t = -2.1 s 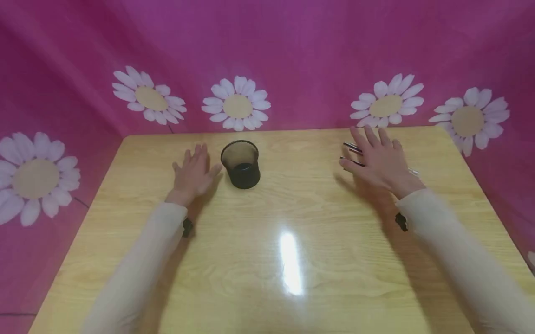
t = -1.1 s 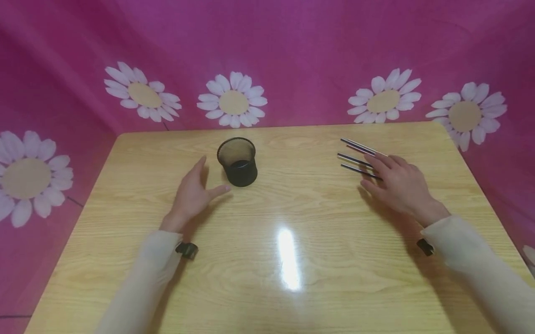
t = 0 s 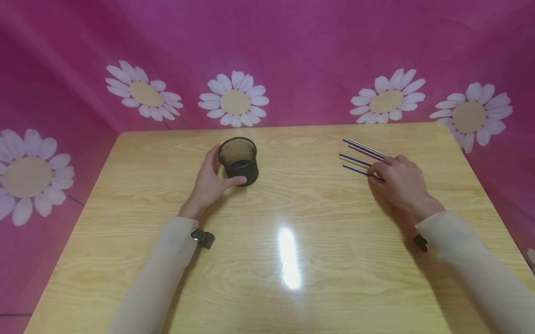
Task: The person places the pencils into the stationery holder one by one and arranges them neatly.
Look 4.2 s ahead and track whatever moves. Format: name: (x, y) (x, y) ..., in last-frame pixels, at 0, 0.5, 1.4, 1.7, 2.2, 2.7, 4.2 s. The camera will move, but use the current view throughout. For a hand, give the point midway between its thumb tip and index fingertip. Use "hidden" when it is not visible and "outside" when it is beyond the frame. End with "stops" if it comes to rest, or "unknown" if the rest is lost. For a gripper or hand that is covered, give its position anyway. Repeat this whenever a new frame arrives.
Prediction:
black mesh pencil holder: (239, 161) (239, 161) (242, 161) (245, 161) (252, 165) (259, 169) (269, 179)
left hand: (238, 161) (244, 162) (248, 163) (251, 163) (258, 166) (263, 171) (273, 181)

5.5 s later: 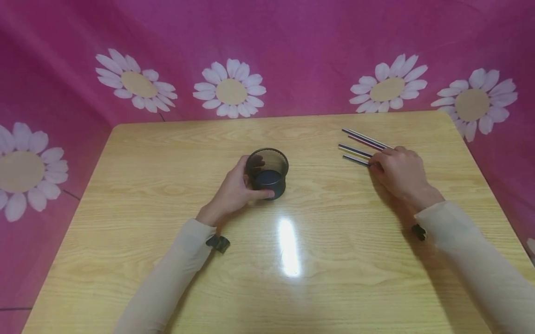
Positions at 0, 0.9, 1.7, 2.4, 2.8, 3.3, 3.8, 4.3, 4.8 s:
dark blue pencil: (374, 167) (375, 162) (363, 156) (351, 151) (342, 146) (334, 139) (325, 133) (311, 127) (294, 122)
right hand: (372, 165) (371, 161) (360, 155) (349, 149) (343, 145) (335, 139) (326, 133) (313, 126) (297, 122)

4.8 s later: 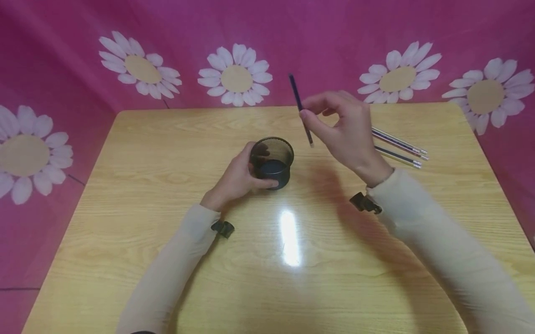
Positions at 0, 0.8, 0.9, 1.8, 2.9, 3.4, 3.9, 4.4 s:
dark blue pencil: (302, 111) (278, 111) (274, 114) (265, 136) (259, 148) stops
right hand: (305, 111) (282, 115) (279, 117) (269, 134) (261, 148) (259, 148) (257, 149) (266, 144)

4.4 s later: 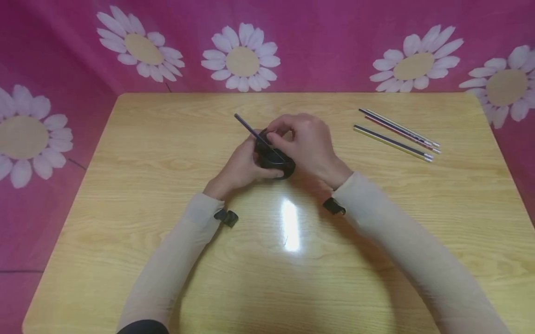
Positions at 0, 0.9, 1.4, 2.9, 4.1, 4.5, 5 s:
right hand: (273, 134) (332, 132) (360, 139) (386, 143) stops

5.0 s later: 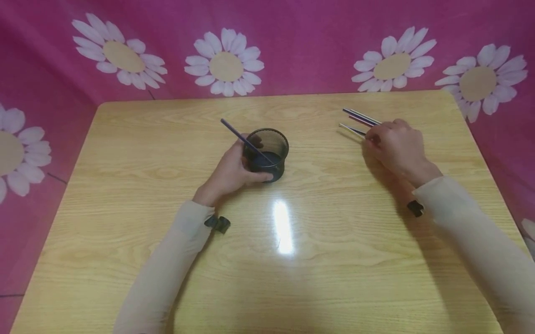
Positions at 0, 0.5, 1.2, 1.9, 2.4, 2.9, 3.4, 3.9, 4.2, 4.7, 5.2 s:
yellow pencil: (372, 141) (365, 139) (346, 136) (329, 132) (313, 132) (296, 123) (279, 115) (268, 108) (265, 106) (259, 110) (257, 119)
right hand: (368, 141) (362, 137) (345, 133) (328, 131) (315, 131) (300, 123) (284, 115) (274, 110) (271, 108) (264, 112) (262, 118)

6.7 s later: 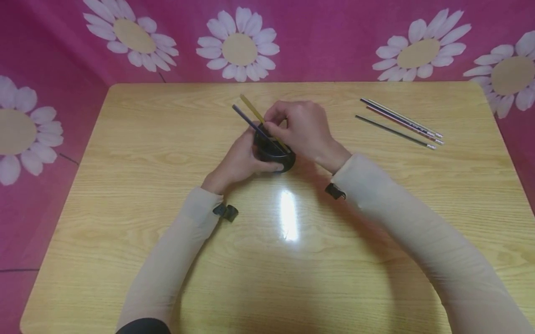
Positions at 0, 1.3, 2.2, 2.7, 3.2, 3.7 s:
right hand: (270, 124) (270, 128) (296, 116) (320, 115) (341, 116) (362, 117)

